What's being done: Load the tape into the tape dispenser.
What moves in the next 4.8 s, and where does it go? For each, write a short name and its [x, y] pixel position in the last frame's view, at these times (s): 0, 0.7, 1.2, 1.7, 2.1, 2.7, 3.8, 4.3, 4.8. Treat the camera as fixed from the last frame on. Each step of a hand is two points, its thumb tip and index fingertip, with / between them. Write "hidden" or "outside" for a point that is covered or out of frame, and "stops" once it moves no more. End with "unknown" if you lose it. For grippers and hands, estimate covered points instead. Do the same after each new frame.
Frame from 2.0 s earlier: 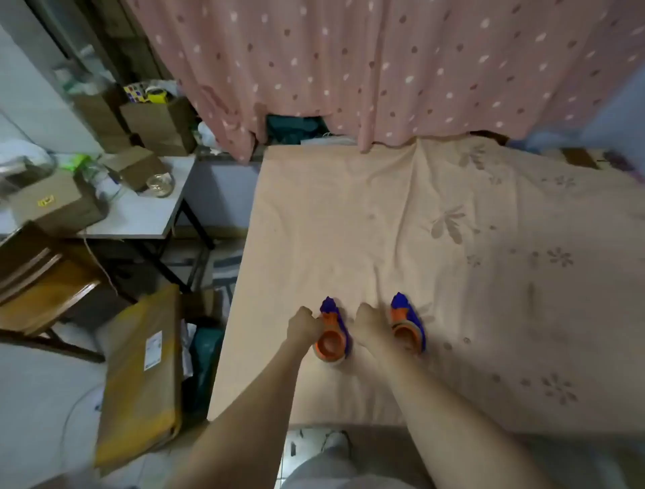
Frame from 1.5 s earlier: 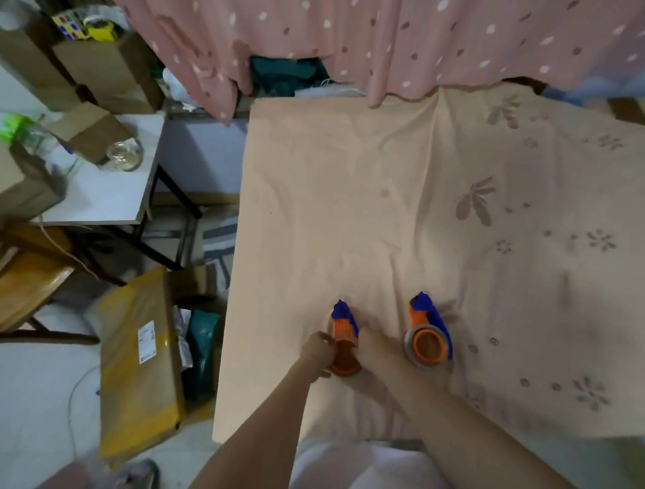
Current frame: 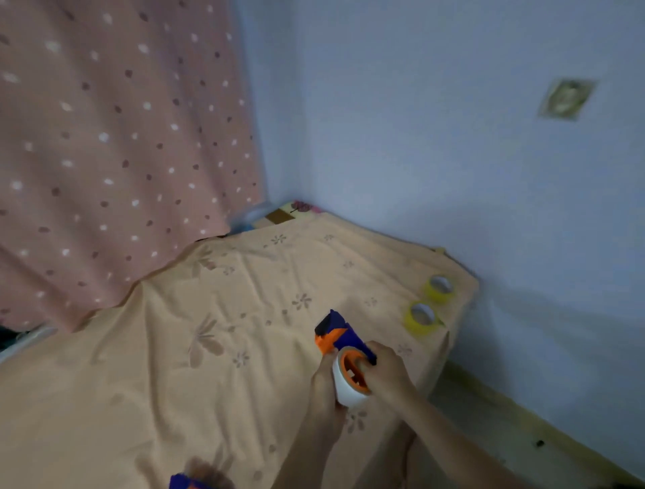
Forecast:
blue and orange tape dispenser: [343, 348] [438, 262] [409, 235] [385, 241] [382, 241] [377, 241] [355, 285] [360, 281] [364, 285]
white tape roll: [350, 377] [442, 283] [415, 251] [392, 255] [388, 255] [386, 258] [380, 291] stops
left hand: [342, 356]/[355, 355] [438, 262]/[437, 268] [410, 239]/[405, 244] [384, 245]/[380, 248] [380, 246]/[380, 251] [372, 252]/[381, 248] [348, 287]/[344, 289] [353, 284]/[348, 286] [358, 288]/[350, 290]
right hand: [356, 356]/[358, 363] [445, 266]/[444, 265] [414, 237]/[416, 238] [392, 242]/[385, 242] [391, 239]/[382, 238] [394, 266]/[372, 240] [387, 299]/[371, 276] [413, 321]/[401, 296] [419, 322]/[406, 299]

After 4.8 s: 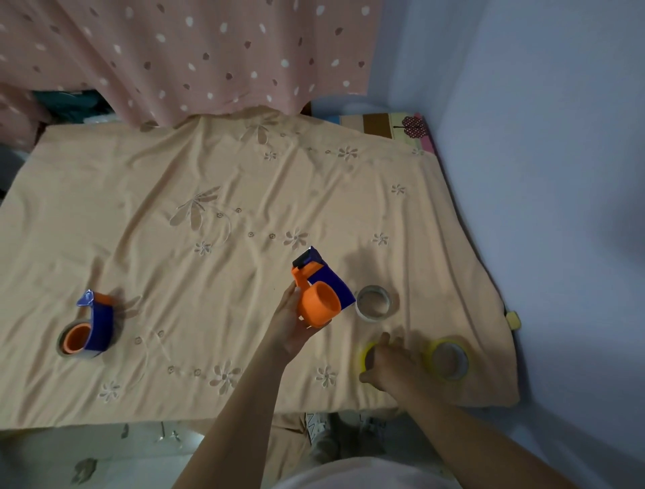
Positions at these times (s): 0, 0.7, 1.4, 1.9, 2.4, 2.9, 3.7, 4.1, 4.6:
blue and orange tape dispenser: [319, 287] [346, 234] [367, 227] [378, 224] [367, 240] [290, 277] [128, 307] [28, 291] outside
yellow tape roll: [376, 361] [367, 266] [356, 254] [369, 255] [358, 264] [291, 302] [141, 330] [49, 315] outside
left hand: [304, 285]/[308, 278] [335, 244]/[334, 221] [361, 266]/[358, 239] [373, 269]/[372, 236] [350, 257]/[348, 256] [267, 294]/[284, 301] [126, 315]/[147, 323] [49, 299]/[71, 313] outside/[29, 318]
right hand: [358, 375]/[385, 336] [368, 282]/[375, 233] [414, 223]/[414, 204] [380, 250]/[378, 245] [366, 254]/[369, 253] [298, 289]/[299, 284] [157, 316]/[162, 309] [72, 295]/[94, 299] [35, 305]/[54, 295]

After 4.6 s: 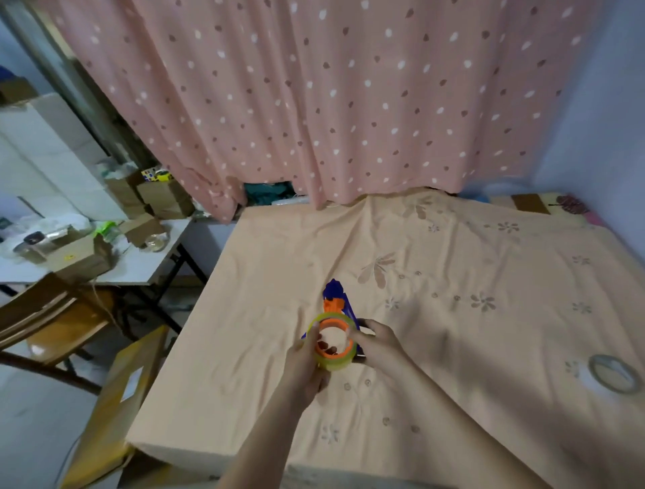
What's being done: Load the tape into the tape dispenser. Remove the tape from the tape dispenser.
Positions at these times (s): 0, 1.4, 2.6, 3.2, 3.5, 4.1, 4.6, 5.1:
blue and orange tape dispenser: [336, 319] [228, 348] [234, 350] hidden hidden hidden hidden hidden
blue and orange tape dispenser: [309, 365] [309, 365] [342, 352] [563, 426] outside outside outside outside
white tape roll: [302, 377] [302, 377] [328, 361] [537, 442] outside outside outside outside
yellow tape roll: [333, 341] [220, 361] [225, 362] hidden hidden hidden hidden hidden
left hand: [318, 325]/[328, 342] [220, 373]/[224, 375] [307, 352]/[314, 358] [541, 416]/[555, 432] [642, 443]/outside outside outside outside
right hand: [346, 329]/[348, 324] [238, 361]/[254, 345] [339, 367]/[342, 375] [562, 457]/[560, 460] outside outside outside outside

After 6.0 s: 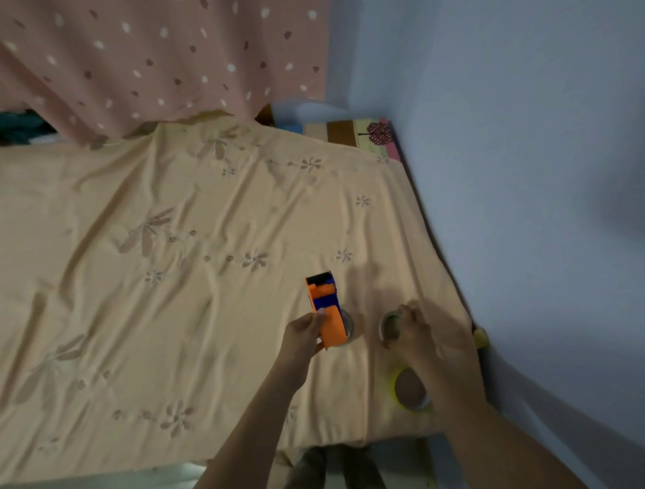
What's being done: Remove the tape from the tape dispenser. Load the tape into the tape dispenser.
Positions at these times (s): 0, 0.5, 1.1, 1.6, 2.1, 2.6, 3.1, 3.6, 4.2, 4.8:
blue and orange tape dispenser: [326, 309] [342, 309] [337, 301] [360, 261] [365, 253] [353, 257] [312, 276] [232, 345] [157, 345] [27, 354]
yellow tape roll: [410, 388] [408, 385] [416, 341] [378, 295] [352, 285] [338, 290] [298, 304] [232, 378] [158, 376] [28, 381]
left hand: [325, 308]/[333, 314] [345, 310]/[351, 318] [327, 299]/[341, 307] [337, 269]/[355, 288] [359, 285]/[361, 280] [323, 286]/[338, 287] [302, 308]/[301, 293] [215, 370]/[227, 370] [131, 371]/[155, 375] outside/[6, 380]
right hand: [381, 343]/[402, 306] [379, 390]/[429, 361] [400, 344]/[426, 327] [379, 296]/[387, 270] [359, 274]/[358, 271] [350, 286]/[353, 281] [317, 296]/[313, 292] [251, 362]/[240, 356] [179, 365]/[170, 357] [44, 377]/[46, 368]

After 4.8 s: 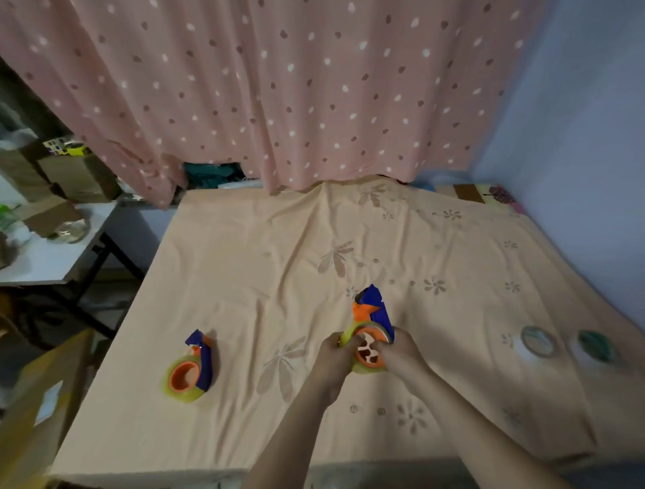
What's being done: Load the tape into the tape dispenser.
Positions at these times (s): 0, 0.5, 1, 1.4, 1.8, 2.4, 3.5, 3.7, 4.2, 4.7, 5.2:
blue and orange tape dispenser: [370, 324] [326, 350] [270, 337] [231, 316] [228, 298] [239, 289] [233, 286] [233, 283] [227, 284] [234, 284] [237, 287]
yellow tape roll: [366, 347] [322, 378] [272, 364] [233, 342] [226, 323] [239, 317] [232, 317] [231, 313] [223, 309] [227, 311] [231, 313]
left hand: [362, 337]/[364, 341] [316, 363]/[314, 365] [259, 349]/[264, 343] [228, 334]/[239, 321] [239, 326]/[237, 299] [250, 324]/[241, 285] [241, 297]/[243, 290] [239, 295]/[243, 285] [227, 307]/[230, 281] [233, 296]/[236, 283] [234, 314]/[238, 285]
right hand: [376, 345]/[371, 339] [332, 372]/[328, 368] [274, 359]/[269, 359] [245, 323]/[245, 318] [238, 308]/[234, 304] [229, 297]/[231, 295] [231, 291]/[228, 292] [238, 286]/[237, 287] [237, 267]/[235, 269] [245, 256]/[240, 259] [259, 240]/[256, 242]

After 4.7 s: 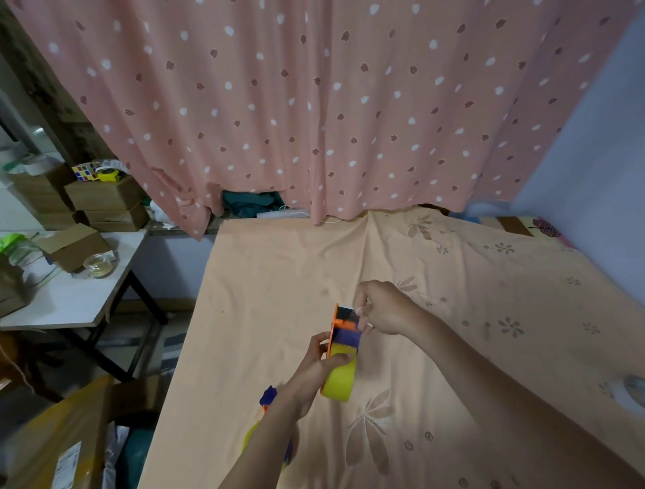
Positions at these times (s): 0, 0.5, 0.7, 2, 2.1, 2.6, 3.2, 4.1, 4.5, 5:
blue and orange tape dispenser: [344, 340] [353, 344] [352, 345] [348, 352] [349, 352] [342, 352] [322, 331] [332, 316] [341, 350] [369, 374]
yellow tape roll: [340, 373] [350, 376] [349, 377] [334, 381] [333, 382] [325, 377] [308, 351] [320, 336] [335, 365] [370, 388]
left hand: [352, 356]/[339, 336] [363, 381]/[346, 340] [362, 383]/[346, 342] [352, 372]/[354, 348] [352, 376]/[354, 351] [331, 375]/[344, 365] [301, 324]/[344, 331] [306, 312]/[336, 313] [319, 339]/[335, 342] [373, 365]/[380, 379]
right hand: [363, 308]/[364, 313] [377, 289]/[373, 292] [367, 286]/[367, 289] [370, 289]/[373, 291] [372, 288]/[375, 289] [376, 292]/[366, 288] [364, 293]/[355, 288] [354, 308]/[343, 298] [352, 349]/[343, 353] [372, 393]/[365, 391]

